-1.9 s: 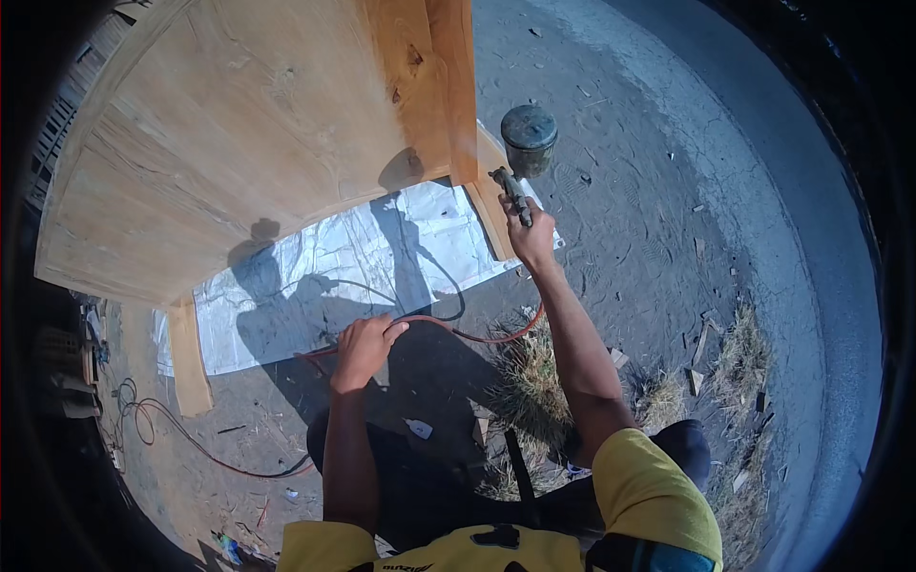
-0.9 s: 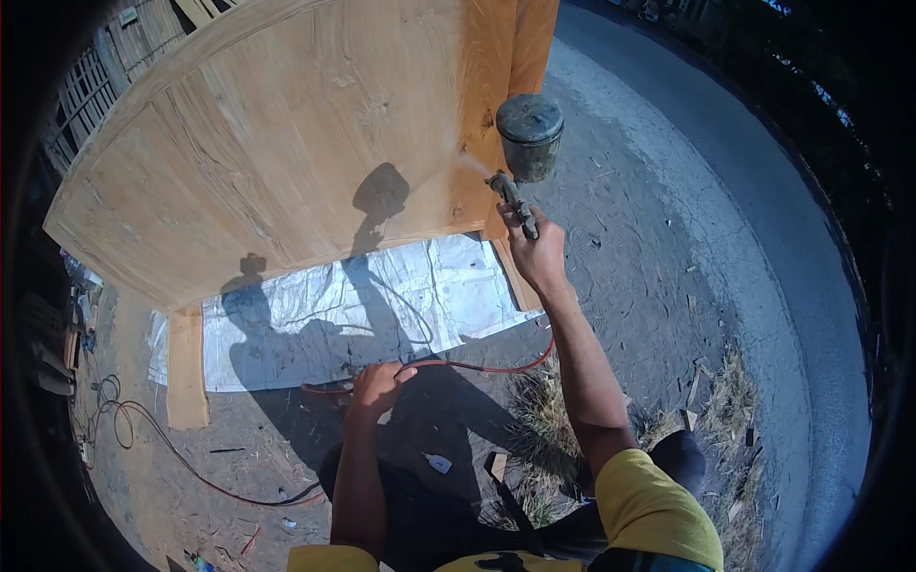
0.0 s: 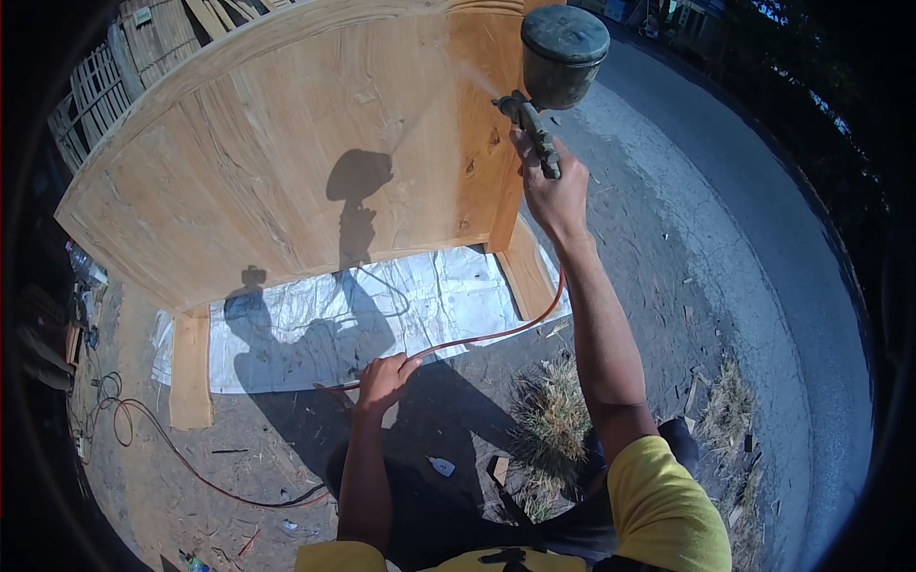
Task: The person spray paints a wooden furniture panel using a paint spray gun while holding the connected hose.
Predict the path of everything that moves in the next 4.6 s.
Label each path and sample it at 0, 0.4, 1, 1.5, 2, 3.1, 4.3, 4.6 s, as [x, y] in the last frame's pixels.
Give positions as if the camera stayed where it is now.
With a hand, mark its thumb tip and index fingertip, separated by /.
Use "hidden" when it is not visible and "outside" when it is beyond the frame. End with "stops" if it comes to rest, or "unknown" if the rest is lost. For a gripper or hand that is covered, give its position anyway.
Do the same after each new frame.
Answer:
paint spray gun with cup: [535, 109] [504, 221] [496, 252] [531, 117] [545, 36] [493, 262] [580, 117] [545, 221]
red air hose: [467, 340] [458, 372] [447, 386] [470, 340] [476, 317] [448, 382] [490, 330] [479, 365]
left hand: [419, 361]/[404, 371] [409, 369]/[393, 376] [411, 377]/[392, 386] [419, 358]/[404, 367] [419, 354]/[405, 367] [408, 372]/[390, 382] [432, 352]/[414, 362] [430, 364]/[410, 372]
right hand: [514, 138]/[528, 157] [490, 244]/[501, 258] [483, 273]/[495, 279] [523, 159]/[528, 163] [520, 67]/[534, 87] [480, 279]/[497, 292] [564, 142]/[565, 150] [536, 245]/[538, 246]

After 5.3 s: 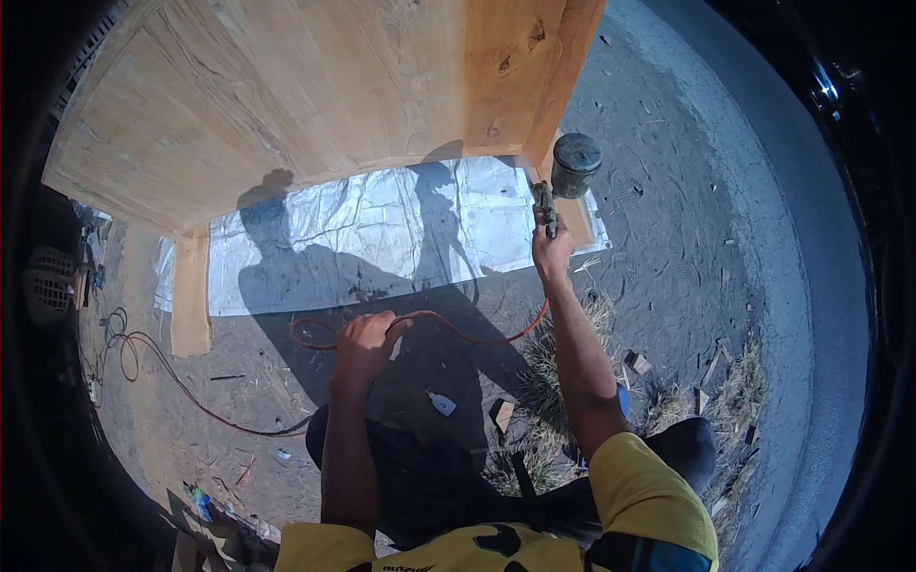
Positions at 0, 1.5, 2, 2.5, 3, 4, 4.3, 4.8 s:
paint spray gun with cup: [555, 192] [505, 190] [524, 83] hidden [539, 48] [555, 80] outside outside
red air hose: [451, 326] [421, 335] [455, 297] [495, 248] [463, 271] [475, 287] [500, 250] [465, 250]
left hand: [410, 321]/[387, 332] [374, 328]/[357, 338] [389, 306]/[375, 316] [416, 289]/[399, 298] [397, 287]/[381, 300] [412, 289]/[394, 299] [421, 276]/[405, 288] [392, 275]/[379, 289]
right hand: [536, 209]/[541, 221] [486, 210]/[500, 224] [505, 123]/[527, 147] outside [516, 97]/[528, 105] [537, 119]/[553, 135] outside [513, 20]/[530, 45]

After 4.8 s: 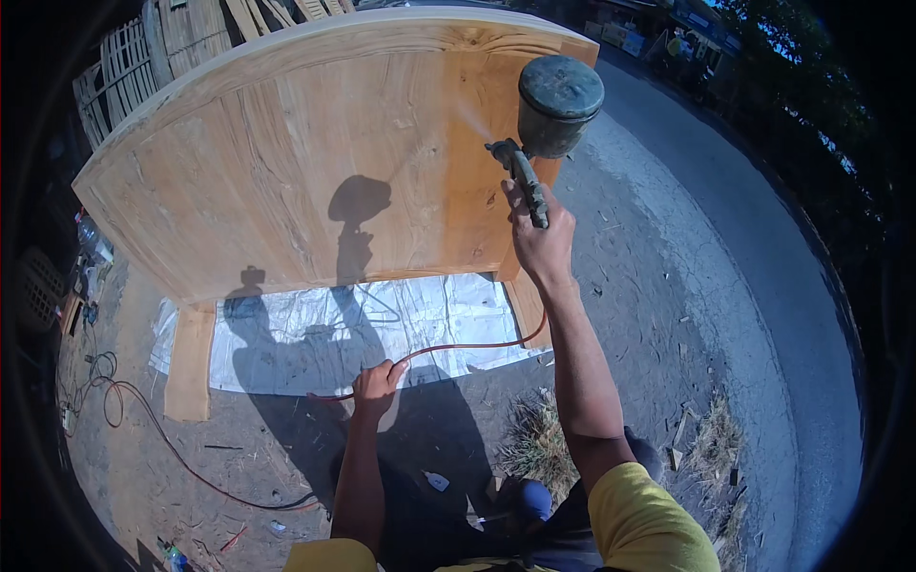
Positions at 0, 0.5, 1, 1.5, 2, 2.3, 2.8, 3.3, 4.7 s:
paint spray gun with cup: [530, 154] [491, 273] [497, 266] [526, 99] [501, 161] [480, 248] [470, 290] [490, 188] [461, 282]
red air hose: [461, 346] [444, 397] [450, 441] [454, 390] [434, 390] [413, 411] [403, 430] [427, 403] [390, 420]
left hand: [403, 364]/[389, 376] [388, 396]/[371, 410] [406, 450]/[388, 458] [389, 415]/[377, 410] [376, 406]/[364, 405] [369, 407]/[354, 410] [362, 420]/[349, 419] [369, 409]/[354, 412] [346, 414]/[330, 420]
right hand: [509, 185]/[517, 198] [479, 296]/[485, 303] [486, 290]/[493, 294] [495, 140]/[514, 152] [473, 191]/[488, 202] [460, 275]/[473, 283] [453, 306]/[467, 320] [466, 222]/[481, 232] [444, 301]/[458, 311]

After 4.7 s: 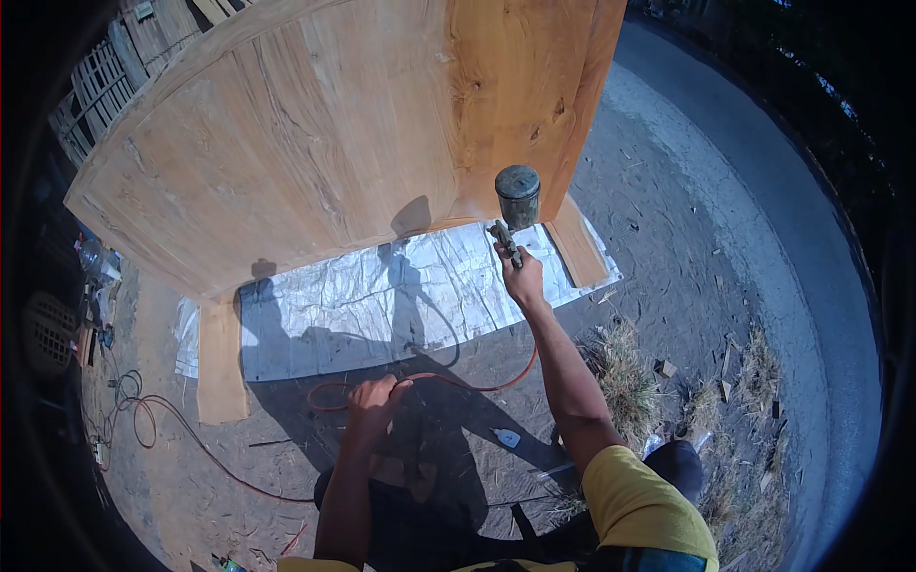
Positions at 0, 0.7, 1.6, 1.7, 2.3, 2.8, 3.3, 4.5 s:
paint spray gun with cup: [510, 226] [534, 120] [518, 139] [516, 149] [497, 229] [505, 145] outside [479, 234]
red air hose: [458, 382] [482, 355] [466, 353] [466, 356] [450, 386] [466, 363] [476, 324] [442, 400]
left hand: [409, 383]/[390, 394] [420, 374]/[403, 382] [403, 374]/[390, 383] [402, 374]/[390, 384] [400, 388]/[385, 393] [410, 381]/[395, 387] [416, 377]/[404, 381] [399, 402]/[385, 407]
right hand: [497, 247]/[509, 257] [519, 153]/[533, 171] [501, 170]/[513, 181] [499, 180]/[513, 194] [484, 244]/[499, 260] [493, 179]/[510, 196] [500, 29]/[519, 56] [466, 253]/[484, 266]

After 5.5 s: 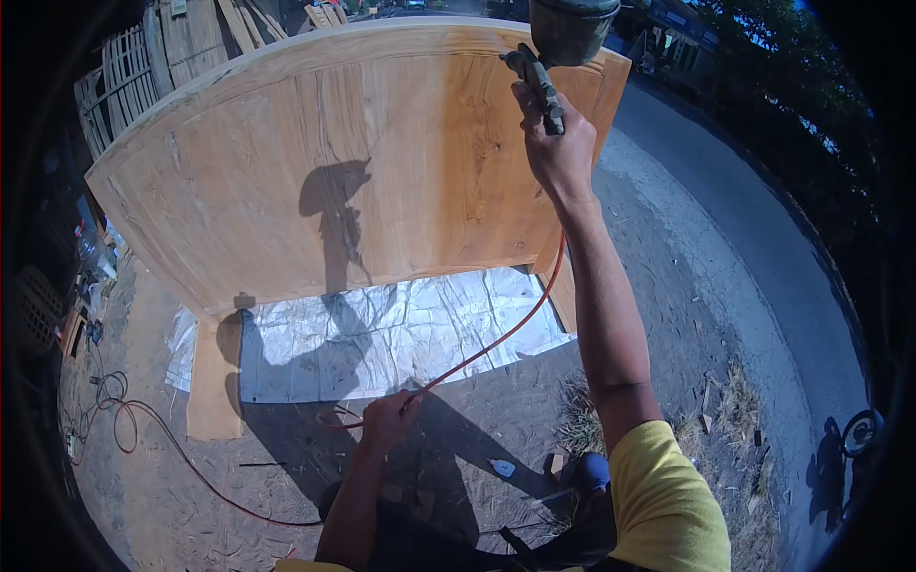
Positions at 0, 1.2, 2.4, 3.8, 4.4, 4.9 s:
paint spray gun with cup: [541, 66] [476, 281] [511, 75] [466, 259] [492, 83] [475, 131]
red air hose: [481, 352] [447, 426] [463, 360] [437, 417] [466, 369] [456, 373]
left hand: [420, 401]/[409, 406] [405, 422]/[393, 425] [409, 400]/[400, 404] [401, 419]/[388, 420] [412, 403]/[399, 409] [405, 404]/[394, 409]
right hand: [517, 96]/[529, 111] [465, 297]/[479, 310] [486, 106]/[499, 127] [456, 280]/[469, 289] [473, 117]/[495, 140] [461, 164]/[477, 176]

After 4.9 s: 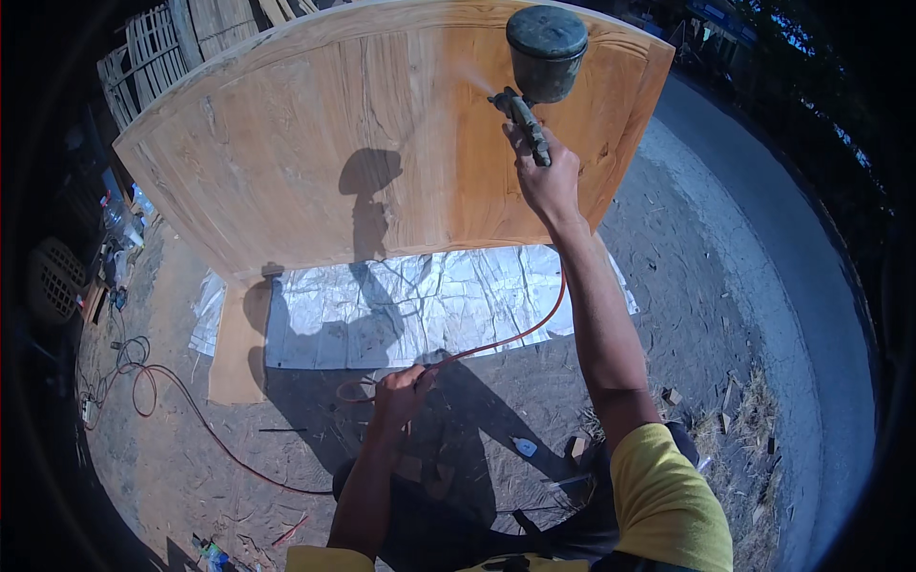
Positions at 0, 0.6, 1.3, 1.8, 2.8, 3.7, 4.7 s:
paint spray gun with cup: [525, 103] [495, 239] [570, 162] [635, 71] [580, 235] [727, 95] [503, 108]
red air hose: [490, 346] [460, 388] [501, 364] [518, 328] [542, 411] [665, 416] [362, 416]
left hand: [436, 374]/[424, 379] [425, 388]/[411, 391] [448, 376]/[434, 379] [457, 366]/[441, 371] [499, 435]/[482, 441] [593, 509]/[567, 519] [224, 519]/[233, 515]
right hand: [511, 134]/[525, 148] [484, 259]/[495, 269] [557, 189]/[563, 198] [613, 93]/[617, 112] [574, 254]/[582, 266] [731, 106]/[733, 127] [479, 127]/[489, 149]

